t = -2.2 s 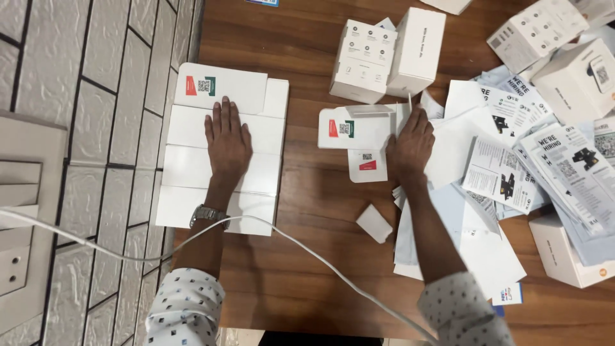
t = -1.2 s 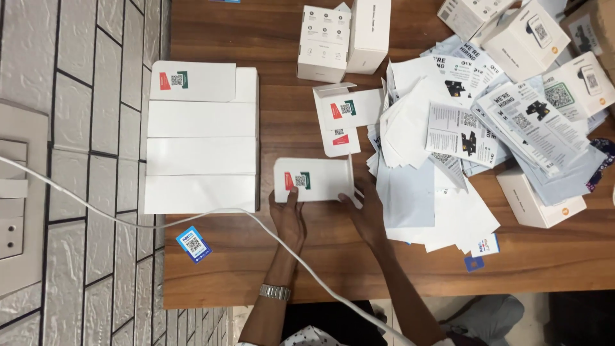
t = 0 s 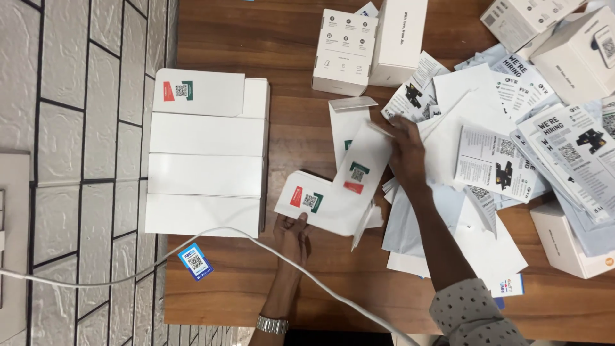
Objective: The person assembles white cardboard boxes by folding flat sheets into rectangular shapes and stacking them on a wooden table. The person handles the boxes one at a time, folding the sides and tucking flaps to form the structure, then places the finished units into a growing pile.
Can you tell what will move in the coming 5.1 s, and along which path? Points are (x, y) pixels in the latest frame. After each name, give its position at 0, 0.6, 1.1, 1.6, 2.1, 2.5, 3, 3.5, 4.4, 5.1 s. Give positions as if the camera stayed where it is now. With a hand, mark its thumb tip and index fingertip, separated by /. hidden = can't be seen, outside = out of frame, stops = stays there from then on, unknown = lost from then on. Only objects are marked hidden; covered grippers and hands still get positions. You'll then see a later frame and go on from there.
white folded QR code stand: (319, 204) (305, 216) (328, 203) hidden hidden hidden hidden hidden hidden hidden
white folded QR code stand: (362, 168) (307, 212) (309, 152) hidden hidden hidden hidden hidden hidden hidden
white folded QR code stand: (348, 128) (337, 140) (340, 172) (344, 196) (351, 195) (340, 200) (345, 192) (339, 187) (253, 30) (215, 47)
left hand: (304, 214)/(299, 203) (291, 228)/(279, 218) (321, 212)/(312, 197) (328, 215)/(321, 203) (320, 214)/(313, 190) (313, 218)/(310, 207) (316, 217)/(320, 207) (317, 205)/(317, 200) (215, 90)/(188, 70) (220, 106)/(202, 87)
right hand: (397, 144)/(384, 124) (386, 116)/(380, 104) (379, 190)/(392, 166) (375, 206)/(391, 186) (384, 201)/(403, 186) (368, 200)/(387, 176) (372, 203)/(387, 172) (370, 191)/(382, 161) (290, 32)/(307, 44) (238, 15)/(240, 7)

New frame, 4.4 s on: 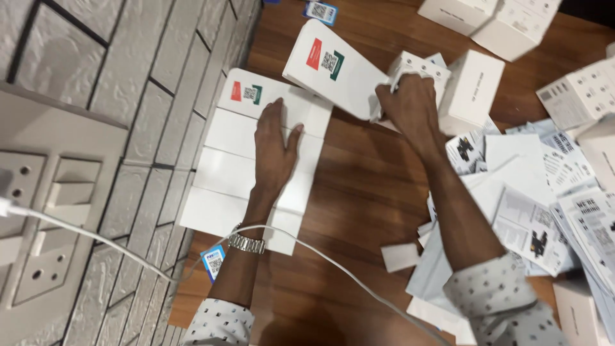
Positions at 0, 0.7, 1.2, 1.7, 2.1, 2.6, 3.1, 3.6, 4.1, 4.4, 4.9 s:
white folded QR code stand: (341, 73) (292, 76) (282, 76) stops
small white cardboard piece: (400, 257) (400, 257) (400, 257) (400, 257) (400, 257) (400, 257) (418, 275) (414, 261) (464, 218) (578, 172) (578, 172)
light blue plastic envelope: (434, 274) (434, 274) (434, 274) (434, 274) (434, 274) (434, 274) (449, 283) (490, 309) (474, 331) (481, 323) (416, 288)
left hand: (300, 126)/(279, 101) (292, 136)/(279, 114) (291, 134)/(279, 112) (296, 135)/(281, 113) (301, 145)/(287, 121) (403, 274)/(406, 250) (422, 302)/(428, 277) (421, 284)/(421, 256) (482, 243)/(473, 215) (541, 241)/(503, 202) (430, 307)/(414, 288)
right hand: (383, 88)/(395, 101) (327, 55)/(330, 47) (313, 90)/(313, 51) (339, 107)/(344, 88) (366, 227)/(372, 207) (461, 310)/(478, 297) (478, 314)/(496, 306) (541, 345)/(535, 330) outside outside (488, 332)/(489, 313)

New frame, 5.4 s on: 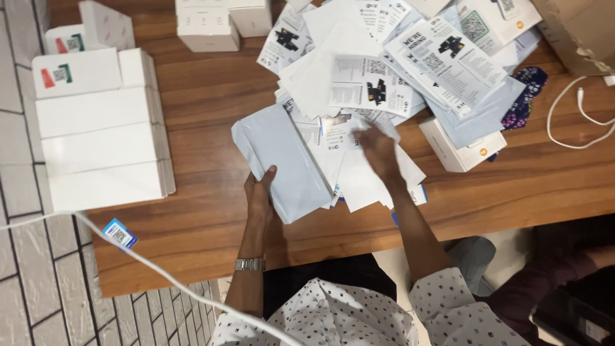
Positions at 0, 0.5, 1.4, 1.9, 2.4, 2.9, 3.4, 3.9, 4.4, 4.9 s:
light blue plastic envelope: (283, 163) (319, 146) (323, 134) (290, 144) (250, 162) (238, 157) (249, 161) (244, 162) (241, 170) (236, 164)
stack of hiring flyers: (444, 58) (444, 58) (444, 58) (377, 60) (291, 57) (262, 73) stops
bunch of light blue plastic envelopes: (476, 117) (486, 112) (407, 121) (356, 125) (319, 94) (331, 101) (318, 146) (301, 147) stops
left hand: (274, 167)/(268, 162) (314, 157)/(311, 148) (320, 144)/(313, 135) (285, 153)/(281, 146) (239, 172)/(238, 166) (226, 167)/(227, 159) (233, 171)/(232, 165) (224, 172)/(223, 171) (229, 176)/(225, 170) (222, 178)/(218, 167)
right hand: (360, 133)/(359, 126) (483, 103)/(524, 87) (458, 116)/(451, 108) (380, 95)/(396, 72) (331, 90)/(344, 78) (348, 114)/(362, 102) (350, 146)/(358, 146) (270, 161)/(272, 156) (265, 185)/(267, 162) (255, 167)/(263, 147)

